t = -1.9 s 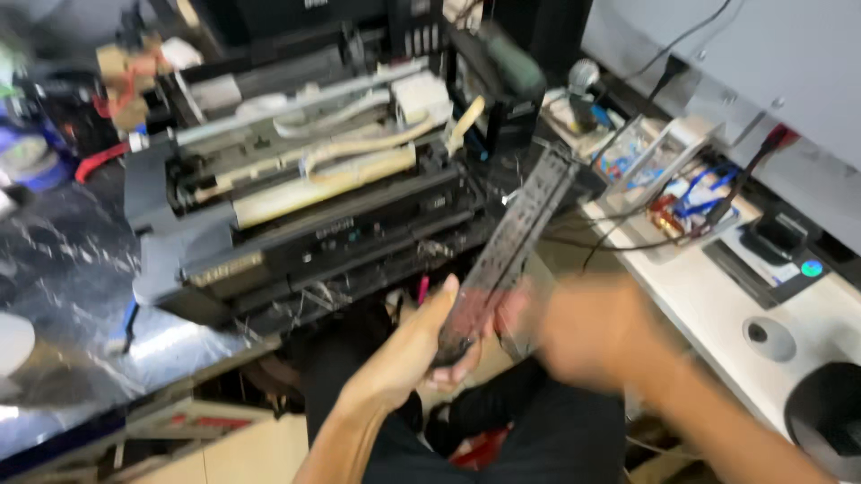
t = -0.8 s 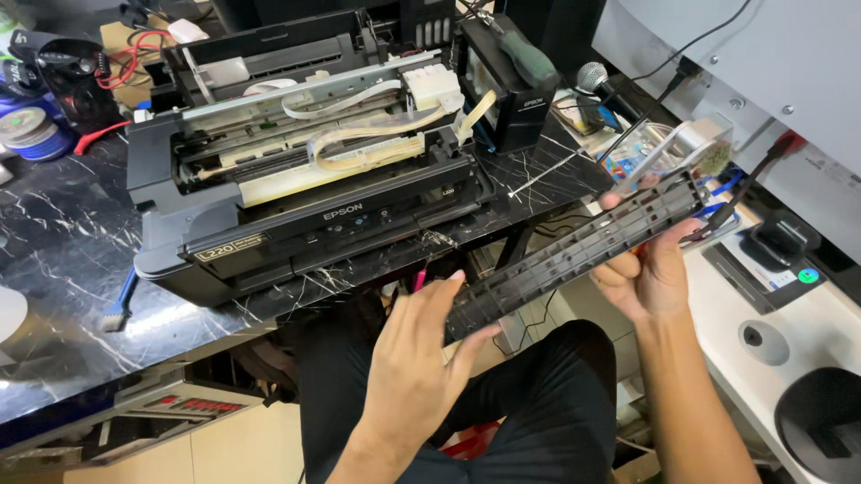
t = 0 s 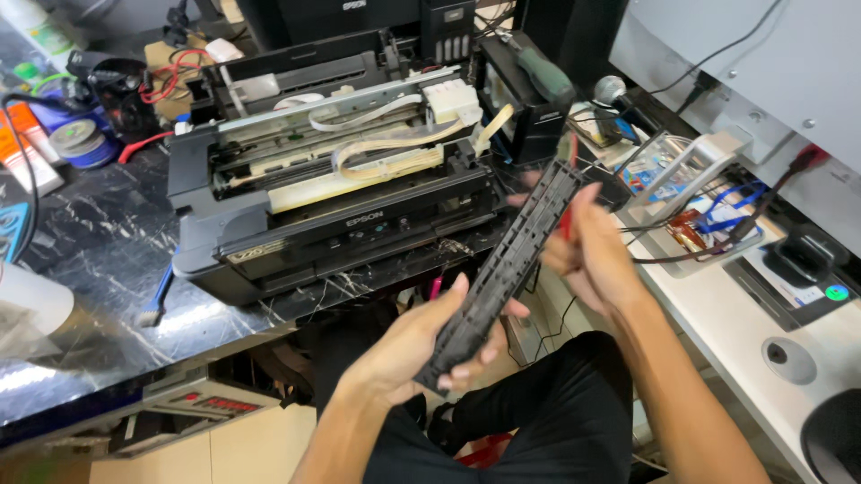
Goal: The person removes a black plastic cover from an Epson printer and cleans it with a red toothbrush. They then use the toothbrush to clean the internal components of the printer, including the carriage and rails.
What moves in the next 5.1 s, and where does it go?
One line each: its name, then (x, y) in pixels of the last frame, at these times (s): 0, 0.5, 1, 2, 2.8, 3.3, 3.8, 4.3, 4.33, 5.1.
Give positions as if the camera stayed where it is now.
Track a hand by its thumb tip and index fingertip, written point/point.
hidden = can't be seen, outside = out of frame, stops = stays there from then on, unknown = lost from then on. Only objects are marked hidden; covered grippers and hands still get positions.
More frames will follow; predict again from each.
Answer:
long black plastic printer cover: (503, 276) (504, 258) (503, 254) (507, 282) (498, 274) (493, 268) (491, 263) (484, 261) (481, 265) (497, 259)
red toothbrush: (569, 188) (565, 256) (588, 228) (610, 218) (604, 211) (601, 188) (598, 213) (573, 236) (590, 208) (633, 199)
left hand: (470, 284)/(528, 322) (469, 260)/(527, 296) (469, 257)/(527, 283) (475, 283)/(534, 309) (468, 277)/(527, 306) (463, 269)/(521, 300) (457, 269)/(517, 295) stops
right hand: (587, 189)/(524, 189) (569, 268)/(588, 283) (598, 240)/(621, 267) (618, 231)/(645, 264) (609, 221)/(628, 247) (606, 201)/(625, 226) (606, 221)/(632, 259) (572, 245)/(604, 277) (576, 240)/(607, 276) (633, 212)/(652, 237)

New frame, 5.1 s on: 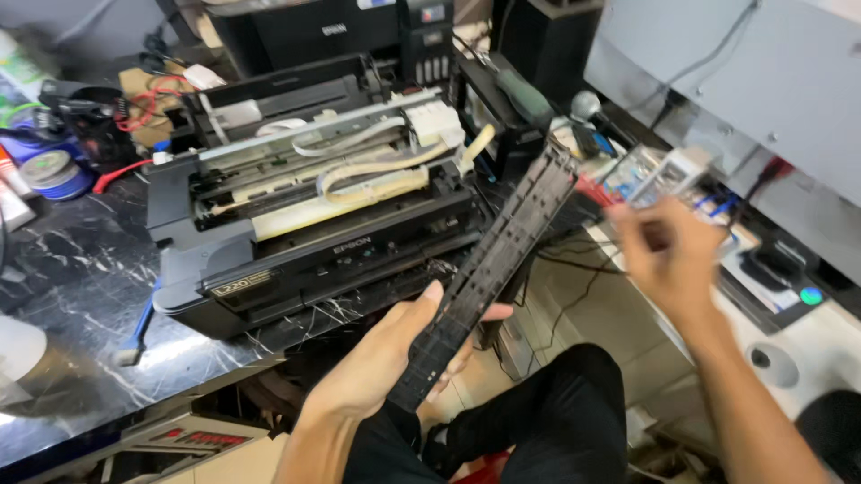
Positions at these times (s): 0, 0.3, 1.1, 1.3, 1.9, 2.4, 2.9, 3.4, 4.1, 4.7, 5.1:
long black plastic printer cover: (487, 276) (499, 272) (477, 281) (484, 272) (491, 264) (540, 262) (512, 298) (467, 273) (482, 271) (489, 273) (485, 280)
red toothbrush: (616, 207) (526, 310) (583, 206) (524, 304) (512, 306) (609, 182) (582, 194) (528, 270) (497, 333) (473, 371) (497, 341)
left hand: (443, 286)/(510, 314) (456, 284)/(522, 317) (443, 281)/(507, 307) (446, 282)/(509, 303) (449, 280)/(514, 303) (512, 335)/(477, 277) (466, 315)/(526, 385) (436, 282)/(486, 335) (457, 274)/(490, 336) (461, 292)/(487, 327) (450, 291)/(490, 355)
right hand: (616, 220)/(636, 243) (534, 325)/(584, 337) (566, 238)/(607, 274) (525, 313)/(588, 335) (521, 314)/(558, 337) (578, 221)/(546, 198) (601, 249)/(544, 229) (542, 275)/(537, 283) (497, 335)/(531, 339) (479, 373)/(507, 375) (519, 348)/(514, 355)

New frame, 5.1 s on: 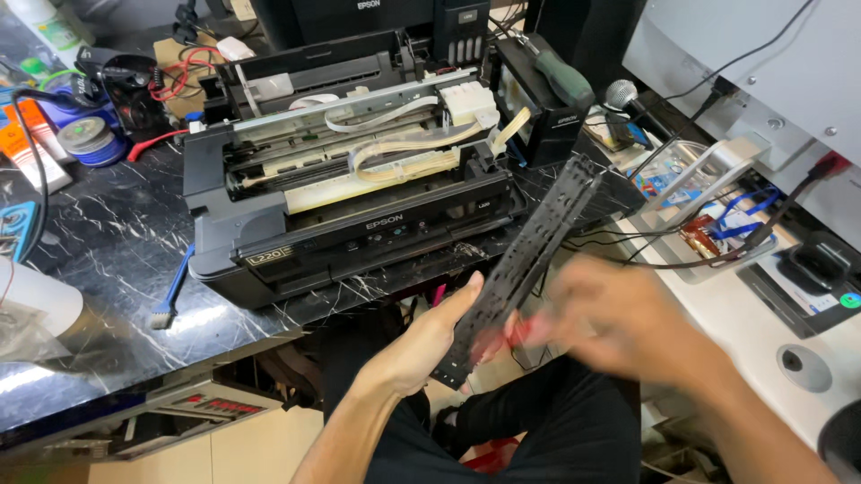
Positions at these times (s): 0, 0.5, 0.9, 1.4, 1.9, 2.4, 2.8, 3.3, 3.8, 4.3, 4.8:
long black plastic printer cover: (518, 269) (521, 270) (519, 274) (522, 272) (508, 264) (513, 263) (512, 277) (517, 324) (506, 294) (507, 297) (495, 297)
red toothbrush: (527, 331) (523, 343) (596, 222) (605, 227) (558, 257) (523, 326) (655, 164) (641, 195) (594, 220) (684, 147) (574, 232)
left hand: (482, 277)/(518, 344) (491, 273)/(527, 338) (488, 278)/(522, 352) (485, 280)/(519, 354) (475, 270)/(504, 338) (480, 269)/(502, 334) (478, 275)/(505, 343) (497, 315)/(546, 375) (477, 283)/(519, 343) (479, 285)/(518, 350) (477, 267)/(515, 332)
right hand: (550, 339)/(544, 346) (552, 327)/(579, 331) (584, 263)/(615, 281) (587, 267)/(613, 305) (552, 286)/(570, 292) (529, 338)/(575, 355) (649, 174)/(670, 209) (584, 224)/(577, 227) (585, 244)/(594, 265) (675, 176)/(689, 230) (545, 267)/(607, 274)

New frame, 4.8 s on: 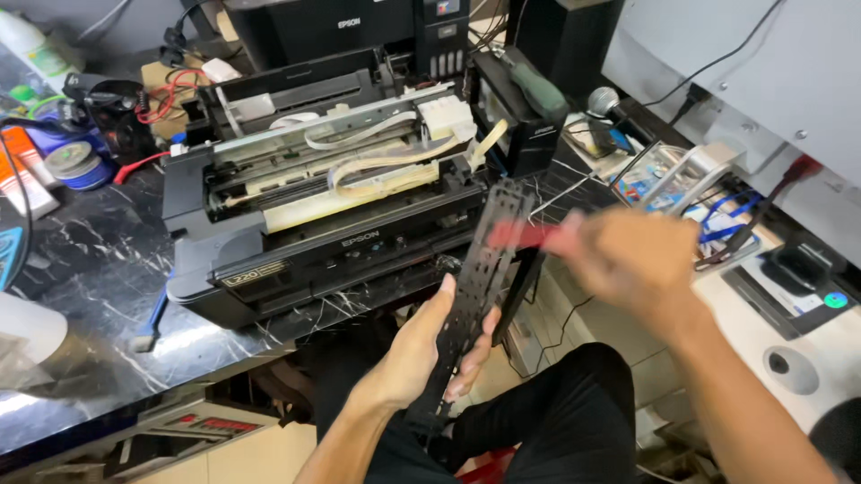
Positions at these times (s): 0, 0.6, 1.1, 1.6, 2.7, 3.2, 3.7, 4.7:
long black plastic printer cover: (472, 305) (474, 307) (482, 317) (524, 286) (535, 283) (513, 268) (516, 270) (526, 251)
red toothbrush: (549, 238) (559, 223) (608, 184) (652, 185) (500, 360) (596, 224) (558, 273) (529, 321)
left hand: (453, 275)/(492, 340) (460, 281)/(498, 344) (469, 287)/(499, 352) (473, 297)/(555, 355) (491, 296)/(518, 388) (480, 283)/(512, 374) (478, 285)/(506, 372) (479, 271)/(507, 366)
right hand: (521, 274)/(583, 279) (555, 252)/(585, 265) (608, 200)/(622, 223) (601, 206)/(604, 233) (515, 368)/(534, 350) (607, 264)/(619, 270) (563, 310)/(610, 324) (556, 300)/(601, 323)

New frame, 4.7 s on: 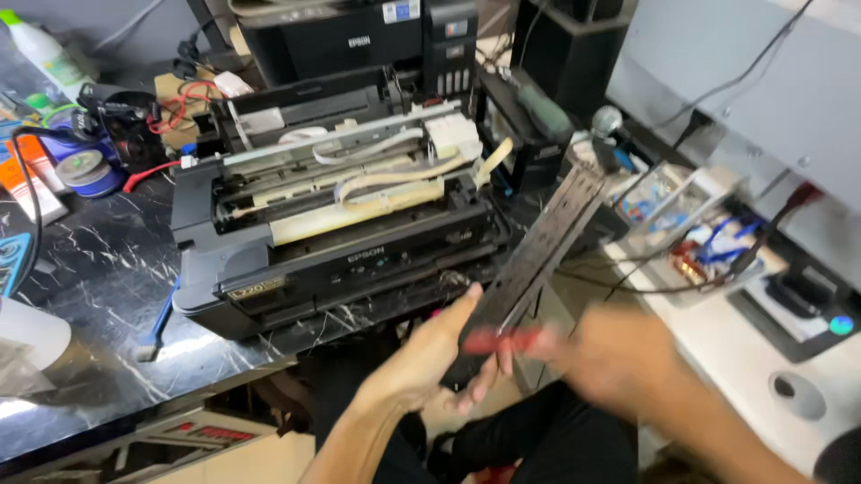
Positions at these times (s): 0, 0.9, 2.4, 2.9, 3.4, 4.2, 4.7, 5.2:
long black plastic printer cover: (529, 272) (512, 266) (499, 274) (479, 289) (434, 338) (123, 318) (144, 315) (138, 325)
red toothbrush: (531, 342) (608, 220) (709, 192) (569, 241) (494, 250) (270, 279) (368, 297) (454, 185)
left hand: (482, 290)/(510, 388) (469, 280)/(500, 373) (444, 295)/(478, 395) (428, 316)/(466, 415) (350, 393)/(424, 479) (115, 350)/(62, 343) (132, 324)/(82, 323) (172, 180)/(173, 163)
right hand: (559, 321)/(604, 346) (589, 263)/(636, 298) (698, 218)/(718, 246) (571, 264)/(633, 287) (441, 296)/(447, 298) (257, 322)/(261, 255) (361, 308)/(358, 268) (475, 202)/(447, 187)

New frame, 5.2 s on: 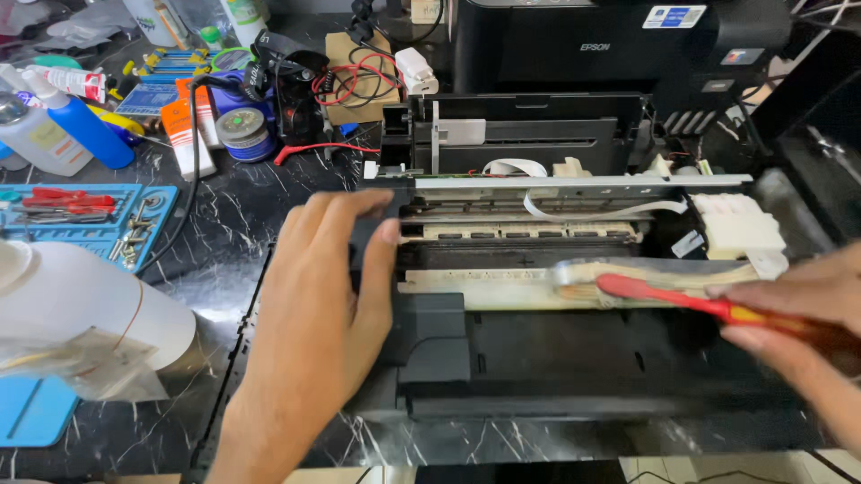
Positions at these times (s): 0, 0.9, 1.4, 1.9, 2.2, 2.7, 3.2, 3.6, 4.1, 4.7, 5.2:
red toothbrush: (713, 308) (521, 213) (500, 243) (505, 251) (514, 245) (490, 253) (518, 245) (487, 237) (458, 226) (454, 232) (469, 238)
left hand: (387, 240)/(388, 209) (389, 186)/(393, 142) (386, 186)/(385, 141) (383, 186)/(386, 141) stops
right hand: (749, 349)/(698, 305) (554, 219)/(538, 209) (528, 253)/(534, 258) (584, 254)/(547, 269) (593, 255)/(569, 257) (567, 260)/(540, 273) (583, 253)/(554, 264) (548, 258)/(529, 268) (490, 229)/(488, 239) (481, 230)/(487, 248) (511, 244)/(514, 256)

